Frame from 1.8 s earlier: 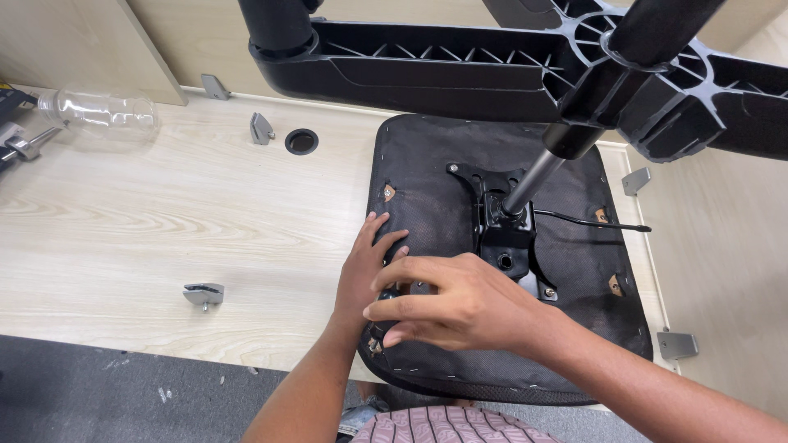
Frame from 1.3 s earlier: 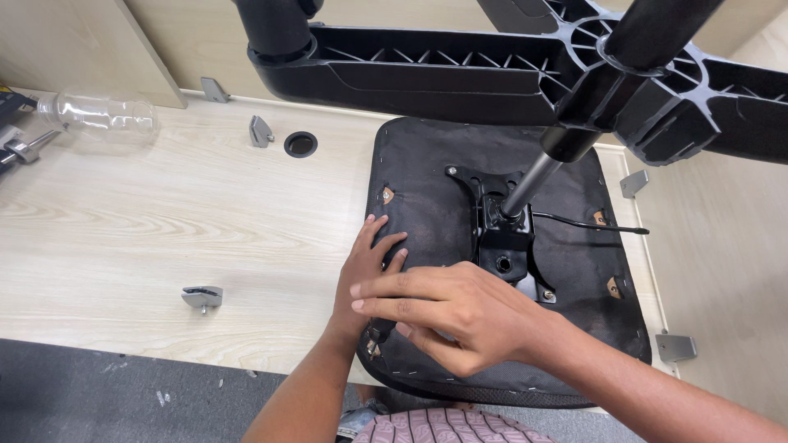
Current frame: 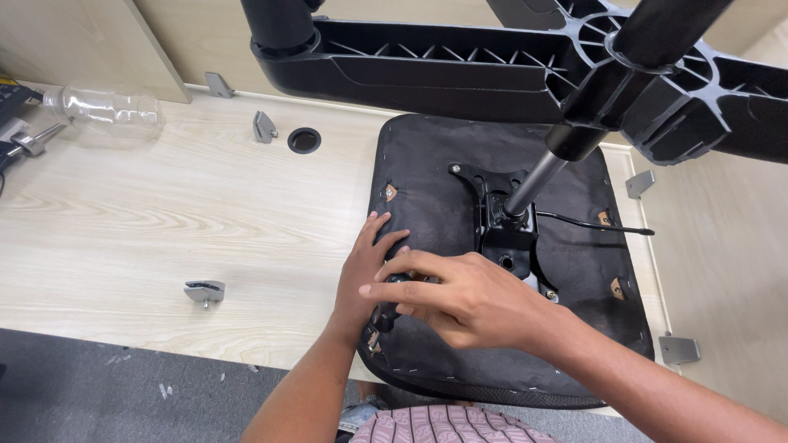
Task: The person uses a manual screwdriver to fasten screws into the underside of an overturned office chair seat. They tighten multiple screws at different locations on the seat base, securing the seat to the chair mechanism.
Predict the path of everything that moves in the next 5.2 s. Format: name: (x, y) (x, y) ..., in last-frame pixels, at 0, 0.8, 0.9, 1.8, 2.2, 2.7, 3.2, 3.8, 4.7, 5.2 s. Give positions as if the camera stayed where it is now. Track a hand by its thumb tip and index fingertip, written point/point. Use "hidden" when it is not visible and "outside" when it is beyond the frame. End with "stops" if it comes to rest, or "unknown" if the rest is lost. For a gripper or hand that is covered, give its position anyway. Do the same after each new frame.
black-handled screwdriver: (387, 315) (387, 315) (387, 317) (390, 316) (392, 310) (396, 313) (400, 305) stops
right hand: (408, 311)/(371, 294) (413, 316)/(377, 290) (398, 324)/(382, 301) (403, 318)/(385, 291) (402, 313)/(383, 284) (407, 313)/(399, 294) (409, 323)/(411, 286) (409, 330)/(405, 298) (392, 340)/(401, 299) (404, 329)/(382, 280)

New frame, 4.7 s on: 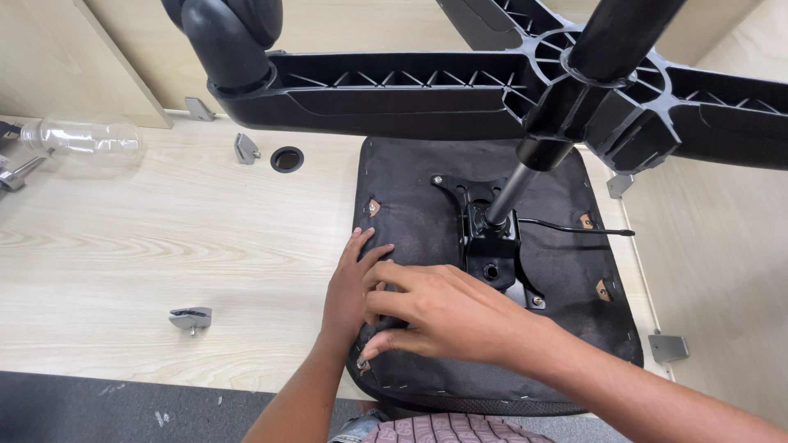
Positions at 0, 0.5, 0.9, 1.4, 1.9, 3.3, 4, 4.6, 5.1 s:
black-handled screwdriver: (380, 329) (378, 325) (380, 324) (374, 323) (367, 327) (373, 326) (371, 321) (370, 334) (373, 314)
right hand: (368, 363)/(379, 319) (380, 351)/(357, 301) (385, 336)/(372, 298) (381, 344)/(372, 302) (411, 335)/(351, 323) (373, 359)/(373, 314) (368, 350)/(363, 305) (365, 363)/(374, 314) (389, 317)/(360, 291)

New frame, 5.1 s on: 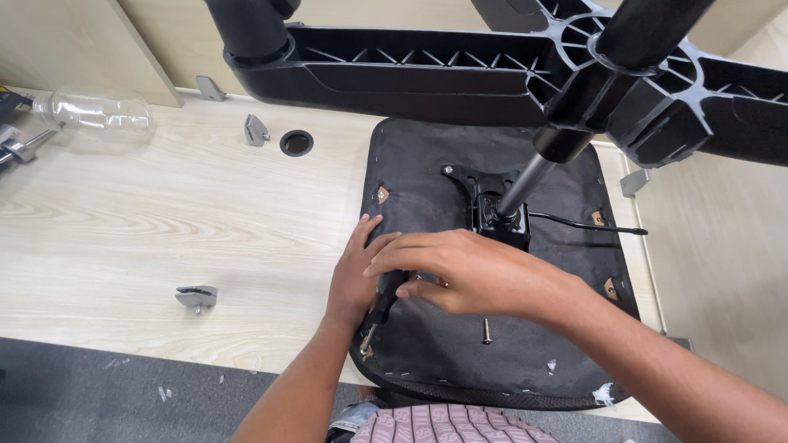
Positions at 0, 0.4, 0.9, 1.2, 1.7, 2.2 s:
right hand: (402, 300)/(373, 273) (405, 288)/(381, 255) (389, 299)/(401, 259) (382, 307)/(386, 276) (391, 291)/(430, 269) (388, 308)/(383, 266)

